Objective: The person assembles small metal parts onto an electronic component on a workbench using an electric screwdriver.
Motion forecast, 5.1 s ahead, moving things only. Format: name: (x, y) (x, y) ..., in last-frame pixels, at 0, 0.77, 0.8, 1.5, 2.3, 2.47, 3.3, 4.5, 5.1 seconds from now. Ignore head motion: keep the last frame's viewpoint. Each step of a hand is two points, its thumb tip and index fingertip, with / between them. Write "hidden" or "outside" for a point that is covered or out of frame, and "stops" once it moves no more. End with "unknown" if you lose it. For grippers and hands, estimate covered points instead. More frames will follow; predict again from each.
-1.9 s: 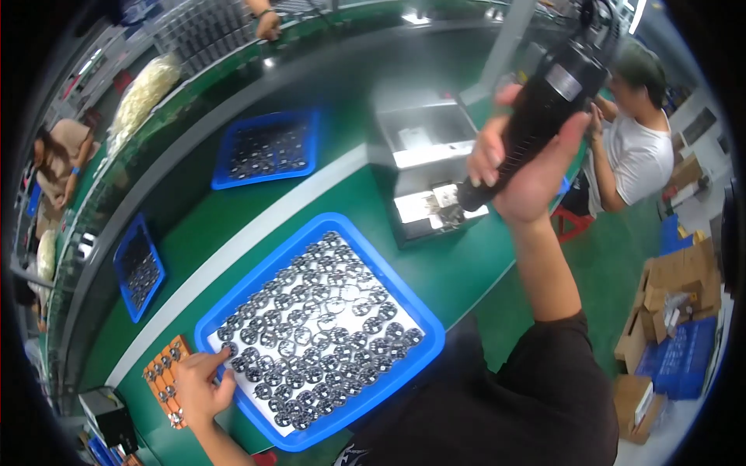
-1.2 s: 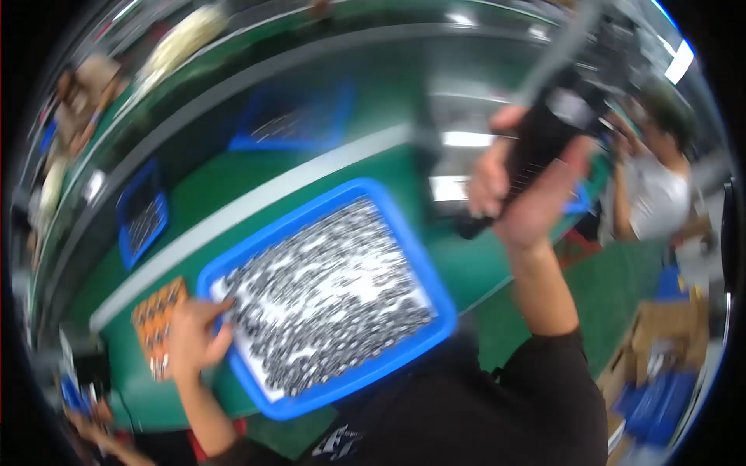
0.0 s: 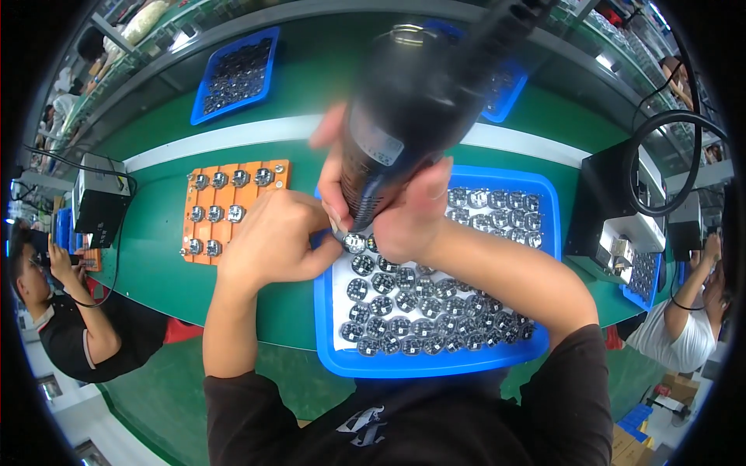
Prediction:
black electric screwdriver: (394, 128) (403, 129) (403, 129) (386, 150) (350, 154) (340, 154) (274, 152) (696, 312) (677, 264)
left hand: (327, 239)/(322, 234) (326, 241)/(324, 233) (325, 241)/(324, 234) (331, 231)/(334, 230) (328, 228)/(315, 232) (326, 228)/(311, 233) (310, 228)/(312, 209) (316, 223)/(329, 213) (319, 292)/(323, 280)
right hand: (475, 180)/(315, 135) (477, 190)/(323, 139) (478, 190)/(324, 141) (439, 219)/(315, 165) (428, 207)/(292, 160) (421, 209)/(295, 161) (313, 189)/(278, 182) unknown

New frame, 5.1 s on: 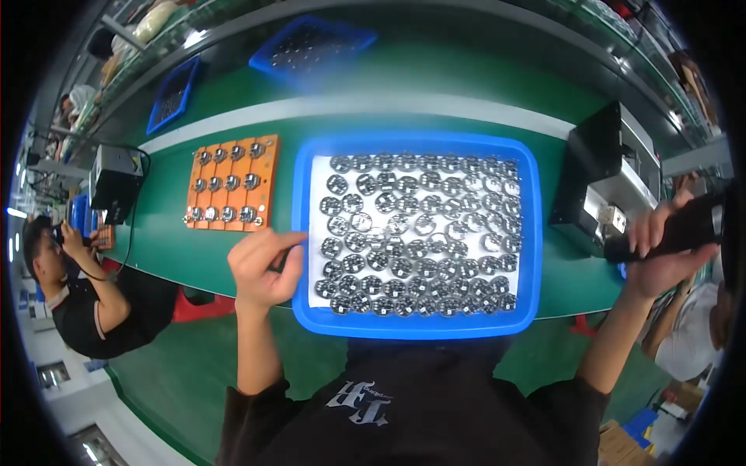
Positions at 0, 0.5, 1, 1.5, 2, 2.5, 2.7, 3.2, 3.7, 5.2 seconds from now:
black electric screwdriver: (674, 230) (364, 85) (310, 107) (302, 103) (579, 85) (695, 215) (685, 217) (555, 164) (303, 105) (677, 166)
left hand: (295, 248)/(298, 236) (317, 243)/(319, 210) (320, 247)/(323, 214) (322, 241)/(324, 210) (314, 235)/(317, 208) (310, 236)/(321, 206) (308, 241)/(319, 210) (307, 239)/(311, 207) (310, 240)/(311, 209) (297, 238)/(303, 209)
right hand: (713, 253)/(675, 189) (414, 93)/(292, 89) (327, 119)/(278, 116) (310, 135)/(281, 129) (665, 128)/(479, 14) (726, 236)/(692, 173) (719, 237)/(682, 173) (682, 237)/(447, 63) (314, 133)/(271, 122) unknown

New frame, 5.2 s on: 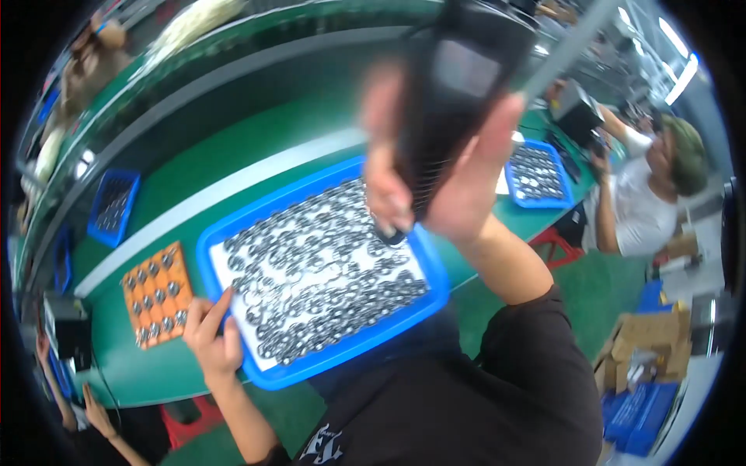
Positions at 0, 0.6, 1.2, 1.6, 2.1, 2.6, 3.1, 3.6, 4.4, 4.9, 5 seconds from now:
black electric screwdriver: (449, 105) (541, 132) (564, 103) (553, 121) (410, 120) (189, 154) (188, 165) (184, 172) (487, 100) (541, 118) (528, 119)
left hand: (231, 318)/(225, 292) (235, 316)/(232, 300) (212, 279)/(215, 264) (221, 262)/(225, 246) (221, 276)/(216, 273) (229, 269)/(230, 249) unknown
right hand: (545, 92)/(358, 122) (587, 122)/(523, 109) (609, 100)/(540, 82) (598, 111)/(538, 99) (513, 98)/(355, 50) (196, 161)/(169, 167) (187, 176)/(177, 176) (184, 197)/(177, 191) (548, 77)/(435, 86) (579, 103)/(524, 100) (562, 96)/(509, 101)

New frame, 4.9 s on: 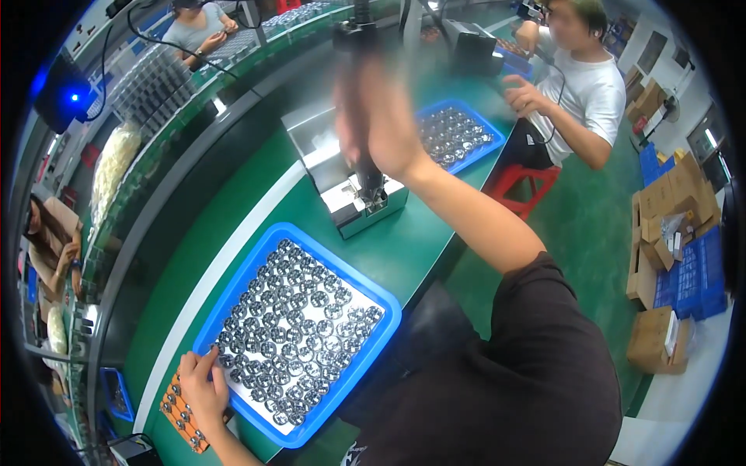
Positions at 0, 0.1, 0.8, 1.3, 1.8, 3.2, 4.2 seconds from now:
black electric screwdriver: (359, 111) (352, 120) (140, 312) (145, 325) (149, 343) (375, 106) (153, 296)
left hand: (212, 366)/(211, 353) (210, 372)/(209, 359) (218, 365)/(213, 357) (217, 368)/(214, 361) (221, 370)/(215, 371) (238, 369)/(228, 347) (242, 368)/(234, 345)
right hand: (378, 67)/(341, 104) (361, 73)/(331, 113) (137, 319)/(138, 321) (142, 332)/(150, 336) (159, 359)/(158, 353) (403, 57)/(349, 94) (151, 297)/(148, 300)

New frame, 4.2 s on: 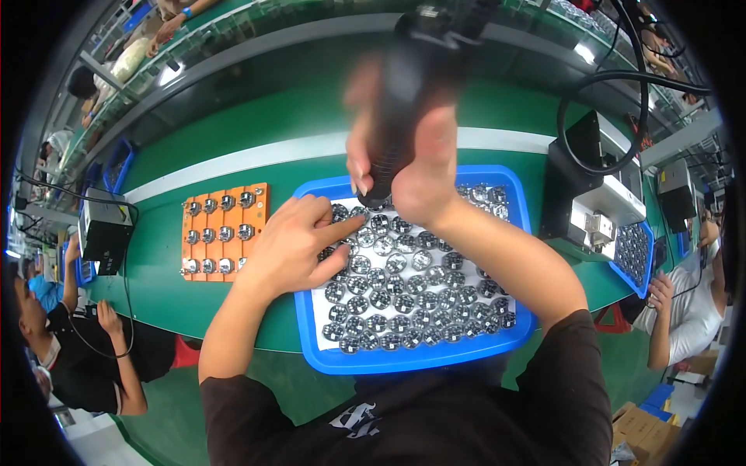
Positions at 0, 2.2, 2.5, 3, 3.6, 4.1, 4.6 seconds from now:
black electric screwdriver: (402, 105) (671, 213) (664, 210) (607, 178) (403, 127) (394, 126) (377, 164)
left hand: (342, 249)/(358, 222) (328, 235)/(344, 213) (330, 243)/(346, 218) (345, 244)/(360, 217) (345, 252)/(350, 227) (344, 248)/(347, 225) (351, 253)/(351, 232)
right hand: (456, 115)/(349, 96) (704, 215)/(667, 186) (694, 218)/(647, 186) (679, 237)/(503, 125) (459, 146)/(341, 131) (433, 147)/(337, 136) (392, 201)/(343, 167)

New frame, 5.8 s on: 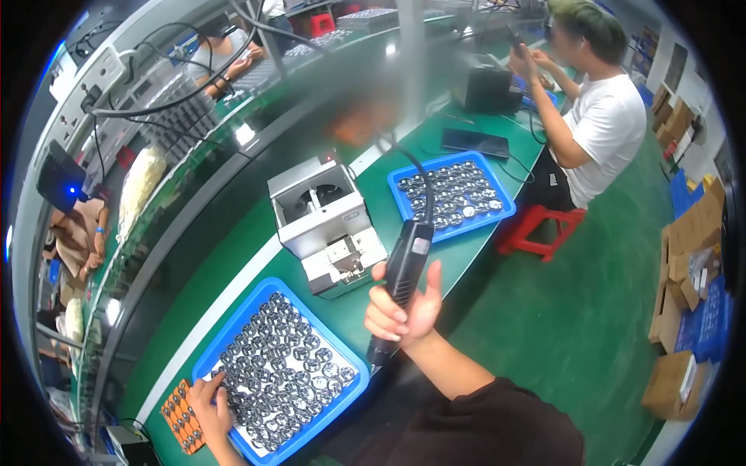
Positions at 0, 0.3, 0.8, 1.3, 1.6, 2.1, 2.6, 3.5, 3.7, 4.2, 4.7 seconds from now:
black electric screwdriver: (400, 289) (396, 292) (381, 300) (379, 309) (385, 291) (386, 288) (377, 292) (404, 289) (383, 253) (360, 168) (323, 199)
left hand: (223, 391)/(221, 379) (218, 393)/(215, 382) (218, 392)/(217, 379) (221, 388)/(220, 378) (221, 383)/(223, 372) (226, 382)/(226, 372) (225, 381)/(224, 367) (228, 377)/(229, 366) (218, 386)/(218, 376) (233, 384)/(231, 374) (221, 387)/(219, 373)
right hand: (441, 258)/(377, 273) (419, 261)/(372, 274) (390, 269)/(352, 290) (389, 261)/(353, 281) (397, 249)/(363, 270) (400, 251)/(353, 264) (396, 260)/(356, 268) (429, 254)/(375, 268) (417, 209)/(343, 240) (387, 147)/(341, 146) (334, 184)/(307, 192)

